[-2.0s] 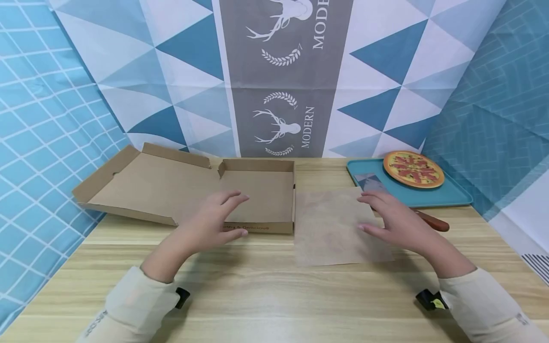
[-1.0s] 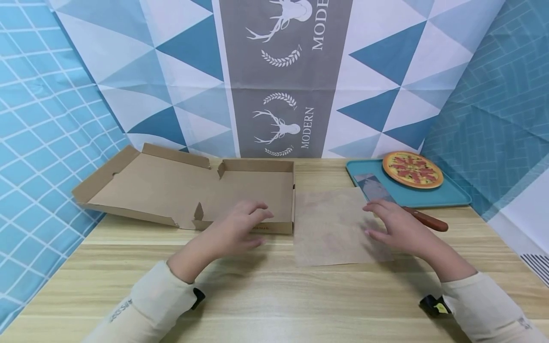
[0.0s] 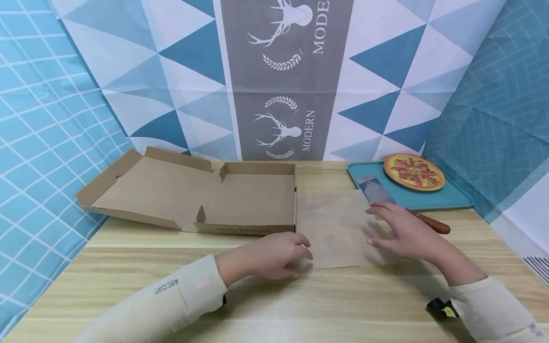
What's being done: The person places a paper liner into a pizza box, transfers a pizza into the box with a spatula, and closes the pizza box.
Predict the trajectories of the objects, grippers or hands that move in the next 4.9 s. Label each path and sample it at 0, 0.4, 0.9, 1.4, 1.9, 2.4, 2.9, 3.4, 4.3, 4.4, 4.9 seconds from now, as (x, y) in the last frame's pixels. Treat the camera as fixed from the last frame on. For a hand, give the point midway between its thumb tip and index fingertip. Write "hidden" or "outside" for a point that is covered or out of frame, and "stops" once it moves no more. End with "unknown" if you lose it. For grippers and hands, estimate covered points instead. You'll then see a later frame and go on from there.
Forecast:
brown paper liner sheet: (340, 228) (339, 227) (339, 228) (339, 224) (345, 215) (357, 210) (370, 213) (351, 211) (317, 205) (317, 201) (313, 195)
left hand: (300, 269) (304, 264) (302, 260) (308, 252) (317, 238) (324, 227) (321, 217) (298, 214) (267, 213) (265, 212) (252, 189)
right hand: (363, 229) (365, 228) (365, 229) (368, 222) (382, 207) (414, 186) (431, 182) (401, 191) (355, 198) (355, 195) (356, 188)

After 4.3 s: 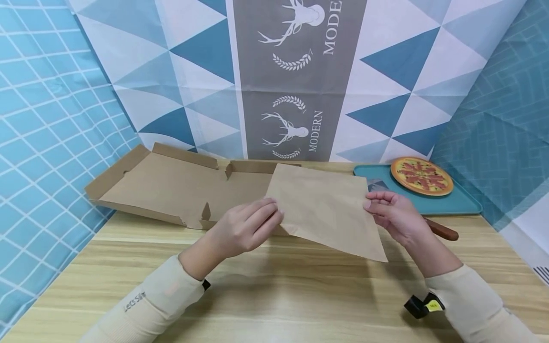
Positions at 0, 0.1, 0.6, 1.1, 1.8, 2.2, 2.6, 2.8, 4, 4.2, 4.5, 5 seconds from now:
brown paper liner sheet: (324, 207) (324, 202) (320, 197) (315, 201) (306, 196) (287, 180) (274, 177) (271, 175) (250, 179) (250, 179) (252, 178) (263, 183)
left hand: (275, 212) (273, 212) (260, 188) (264, 191) (254, 186) (237, 177) (226, 174) (224, 173) (209, 168) (209, 168) (213, 165) (228, 165)
right hand: (362, 201) (363, 197) (364, 190) (358, 191) (353, 190) (352, 192) (343, 198) (335, 203) (296, 198) stops

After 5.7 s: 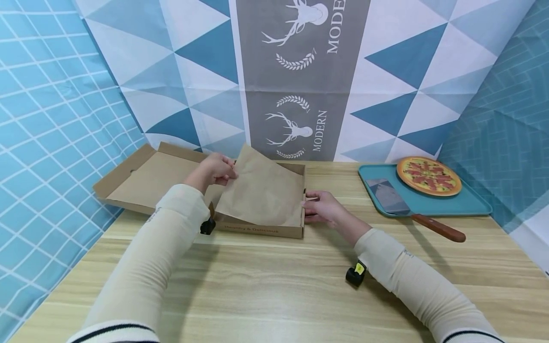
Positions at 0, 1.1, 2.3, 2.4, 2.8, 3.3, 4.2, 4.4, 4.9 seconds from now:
left hand: (230, 175) (228, 185) (241, 192) (242, 189) (246, 190) (250, 192) (261, 200) (262, 202) (268, 210)
right hand: (299, 200) (299, 200) (299, 201) (299, 202) (299, 201) (303, 198) (332, 199) (343, 201) (371, 212)

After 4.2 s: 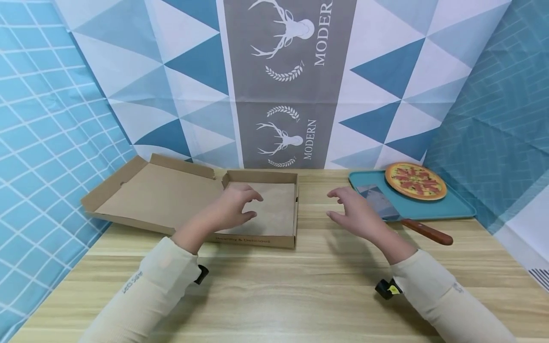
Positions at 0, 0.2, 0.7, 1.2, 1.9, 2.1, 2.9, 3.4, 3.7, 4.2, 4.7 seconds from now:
metal spatula with wooden handle: (400, 219) (400, 219) (400, 219) (400, 219) (399, 219) (399, 218) (398, 205) (382, 202) (371, 206) (351, 211) (332, 216)
left hand: (253, 208) (255, 211) (261, 218) (271, 229) (288, 245) (289, 246) (291, 247) (314, 243) (327, 241) (333, 232) (339, 220)
right hand: (324, 205) (334, 207) (362, 218) (392, 219) (414, 235) (415, 234) (419, 219) (410, 218) (399, 221) (378, 226) (359, 229)

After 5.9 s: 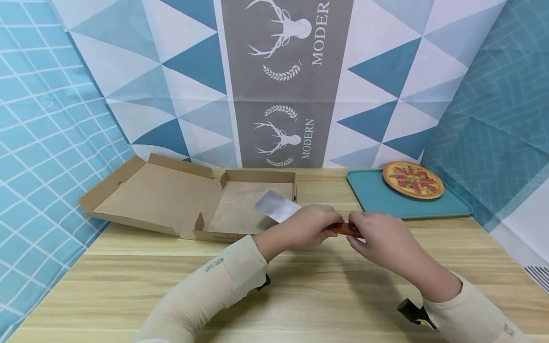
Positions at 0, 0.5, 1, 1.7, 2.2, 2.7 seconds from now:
metal spatula with wooden handle: (318, 223) (334, 210) (355, 203) (379, 201) (393, 205) (410, 218)
left hand: (336, 232) (351, 219) (355, 210) (352, 210) (356, 206) (358, 208)
right hand: (348, 237) (363, 227) (380, 220) (403, 219) (418, 223) (443, 231)

